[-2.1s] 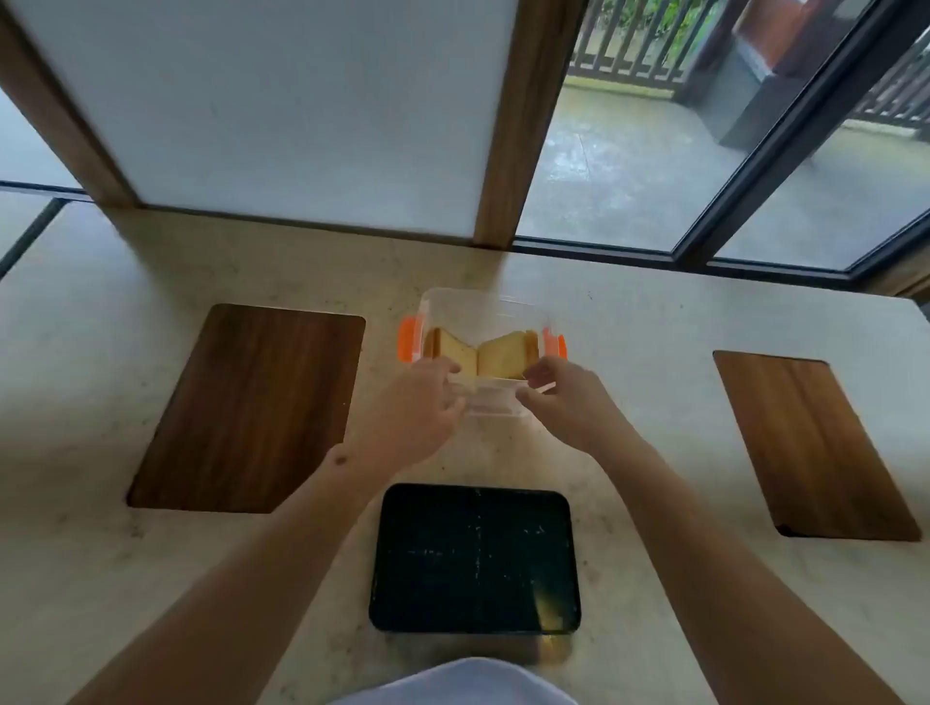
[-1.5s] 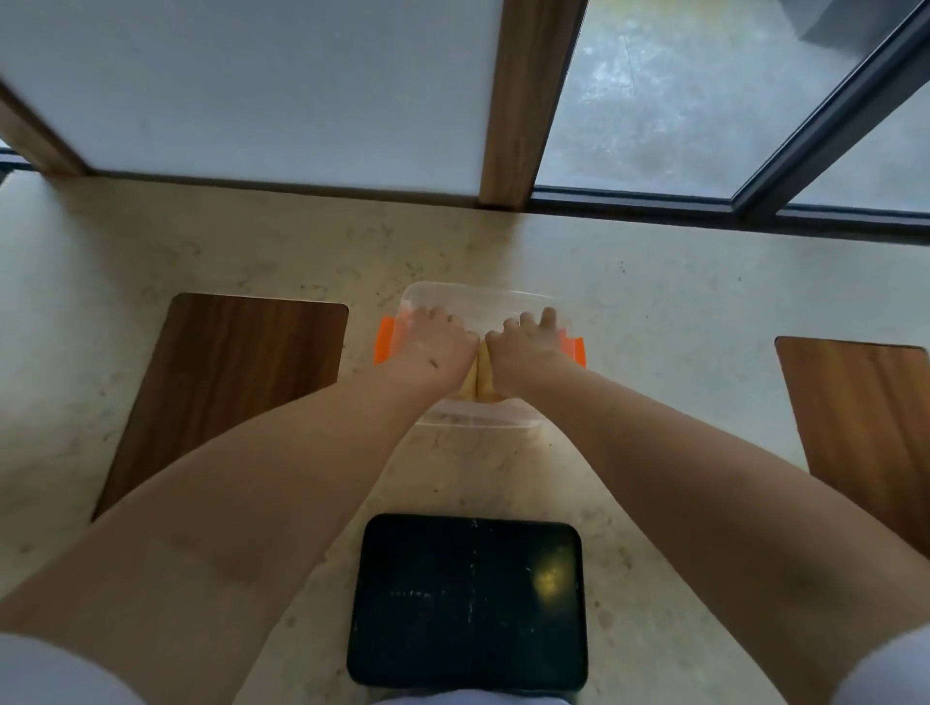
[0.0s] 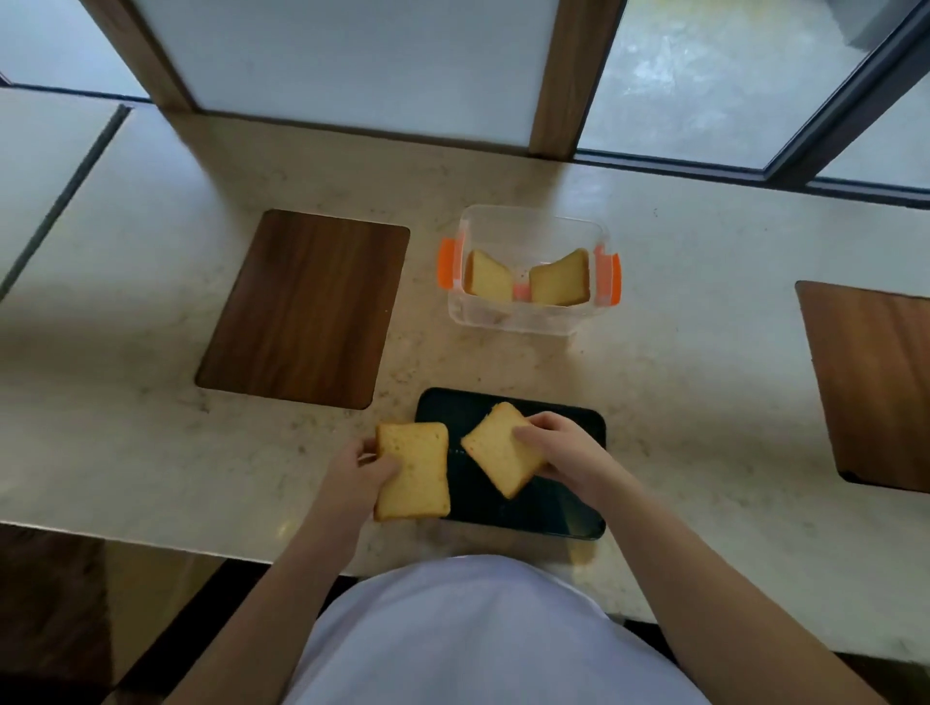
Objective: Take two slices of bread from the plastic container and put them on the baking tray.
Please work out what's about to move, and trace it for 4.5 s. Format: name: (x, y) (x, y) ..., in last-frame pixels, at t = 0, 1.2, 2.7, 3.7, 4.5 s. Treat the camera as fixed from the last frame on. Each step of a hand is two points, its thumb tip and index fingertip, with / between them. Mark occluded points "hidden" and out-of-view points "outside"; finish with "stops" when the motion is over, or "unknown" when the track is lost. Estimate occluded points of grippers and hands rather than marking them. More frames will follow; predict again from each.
slice of bread: (503, 449) (454, 420) (433, 412) (455, 421) (455, 421)
slice of bread: (413, 470) (403, 475) (406, 474) (489, 464) (475, 487)
left hand: (397, 462)/(388, 442) (391, 463)/(383, 445) (396, 460)/(385, 443) (411, 462)/(407, 457) (398, 472)/(398, 481)
right hand: (513, 428)/(511, 426) (478, 440)/(492, 413) (446, 447)/(447, 403) (505, 465)/(503, 454) (496, 486)/(508, 480)

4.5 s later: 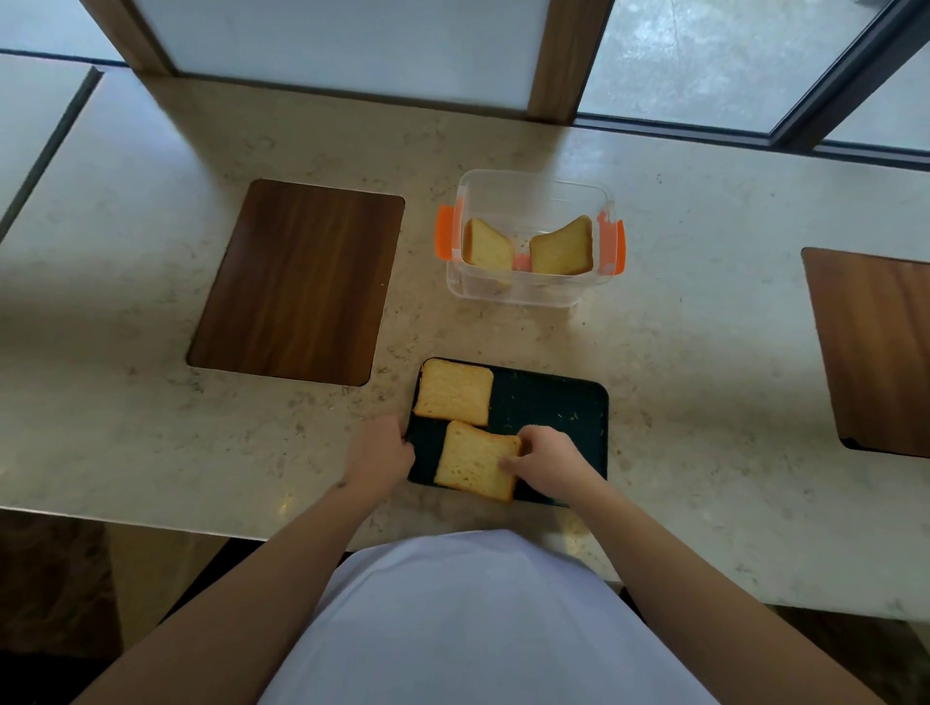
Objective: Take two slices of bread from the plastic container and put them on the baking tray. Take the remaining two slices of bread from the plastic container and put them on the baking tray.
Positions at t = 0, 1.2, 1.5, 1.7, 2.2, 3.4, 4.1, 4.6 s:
slice of bread: (478, 461) (452, 463) stops
slice of bread: (561, 249) (561, 249) (561, 249) (561, 249) (546, 254) (577, 223) (579, 409) (574, 415)
slice of bread: (488, 249) (488, 249) (488, 249) (488, 249) hidden (518, 223) (477, 395) (470, 411)
left hand: (400, 447)/(400, 456) (416, 453)/(411, 451) (416, 451)/(412, 449) (466, 364)/(455, 355) (512, 233)/(513, 230) (528, 187)/(527, 187) (472, 401)/(459, 389) (461, 421)/(449, 410)
right hand: (500, 460)/(511, 454) (492, 465)/(489, 448) (484, 459)/(486, 450) (505, 395)/(510, 399) (560, 237)/(552, 230) (584, 208)/(594, 205) (585, 418)/(581, 427) (571, 428)/(567, 432)

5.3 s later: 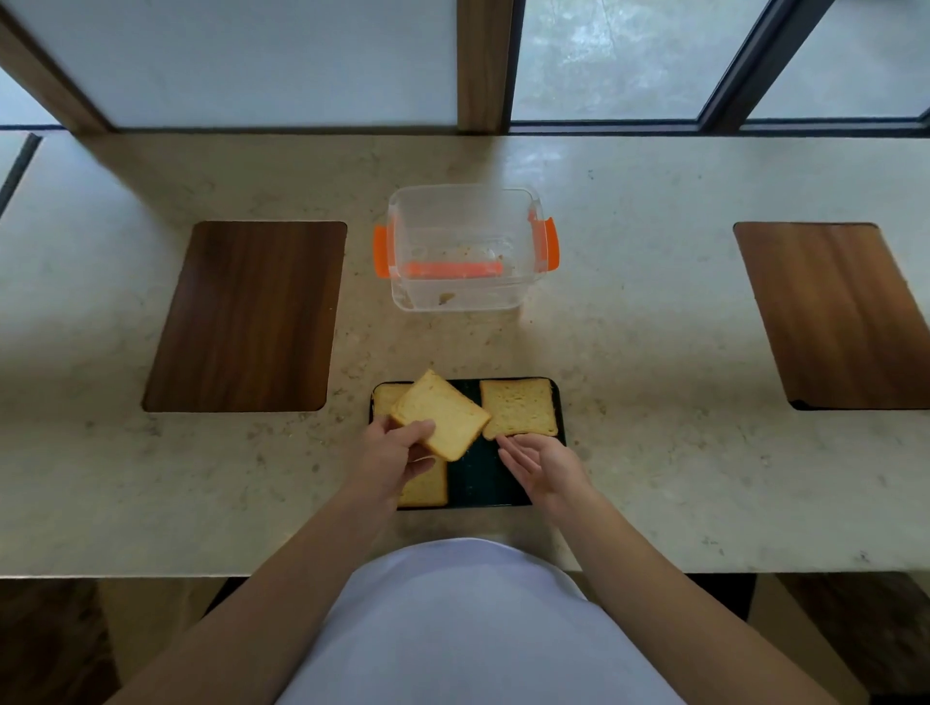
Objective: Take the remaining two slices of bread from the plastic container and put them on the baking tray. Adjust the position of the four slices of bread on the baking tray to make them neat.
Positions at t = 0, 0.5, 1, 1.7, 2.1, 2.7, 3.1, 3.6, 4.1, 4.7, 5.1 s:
slice of bread: (440, 414) (471, 426) (517, 436) (526, 459) (528, 469) (526, 470) (528, 469) (527, 470) (528, 470) (528, 462) (528, 462)
left hand: (431, 424)/(423, 412) (462, 438)/(455, 424) (482, 433)/(470, 426) (492, 472)/(487, 465) (501, 470)/(492, 487) (495, 469)/(482, 485) (491, 426)/(482, 442) (497, 433)/(486, 436) (486, 428)/(484, 434) (377, 439)/(380, 435) (374, 433)/(375, 424)
right hand: (513, 447)/(516, 442) (510, 436)/(499, 442) (535, 455)/(535, 440) (546, 453)/(547, 439) (551, 458)/(559, 438) (560, 460)/(562, 440) (560, 429)/(558, 434) (556, 431)/(559, 432) (557, 432)/(561, 433) (555, 441)/(561, 439) (550, 437)/(566, 431)

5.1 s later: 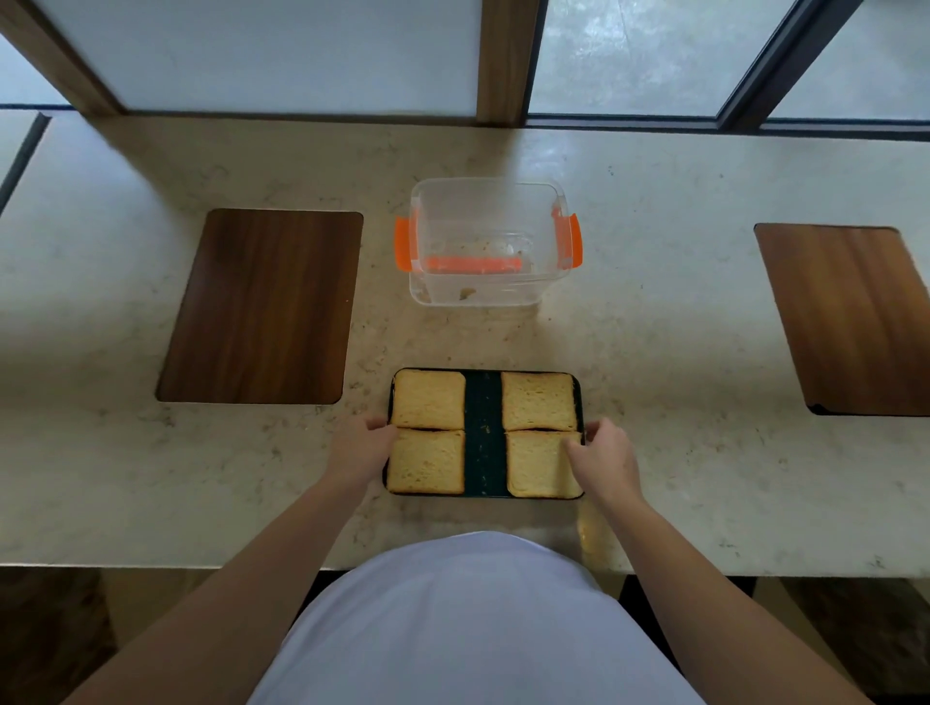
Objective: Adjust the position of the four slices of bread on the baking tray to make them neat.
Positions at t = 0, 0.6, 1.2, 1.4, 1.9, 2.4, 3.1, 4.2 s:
slice of bread: (426, 462) (426, 462) (426, 462) (426, 462) (426, 462) (429, 459) (439, 466) (454, 453)
left hand: (393, 428)/(392, 419) (413, 412)/(400, 408) (429, 403)/(414, 401) (438, 400)/(422, 398) (418, 426)/(399, 410) (414, 448)/(401, 450) (421, 446)/(408, 439) (519, 402)/(514, 413)
right hand: (570, 436)/(585, 431) (469, 401)/(471, 389) (465, 399)/(464, 400) (470, 395)/(476, 393) (460, 416)/(480, 397) (459, 451)/(471, 453) (462, 452)/(471, 452) (557, 407)/(582, 397)

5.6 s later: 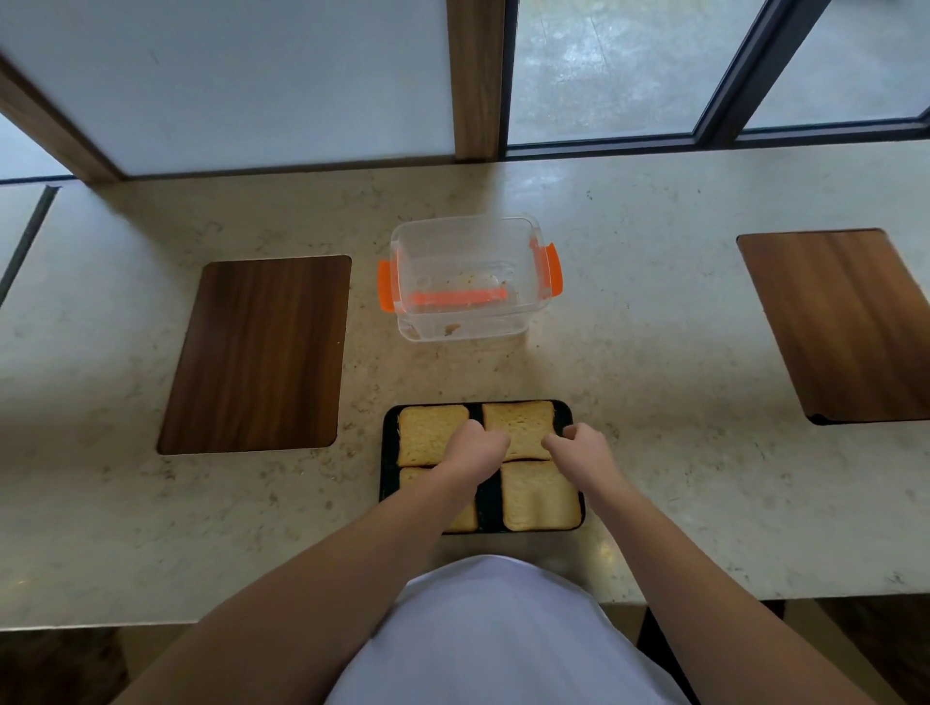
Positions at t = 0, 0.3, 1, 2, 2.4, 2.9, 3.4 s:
left hand: (499, 437)/(488, 437) (496, 479)/(499, 473) (499, 500)/(502, 492) (438, 480)/(433, 465) (414, 494)/(404, 498) (415, 491)/(402, 495) (454, 424)/(445, 405)
right hand: (545, 438)/(564, 430) (577, 490)/(571, 490) (551, 485)/(559, 481) (529, 468)/(536, 454) (462, 489)/(480, 489) (463, 489)/(475, 494) (507, 416)/(512, 411)

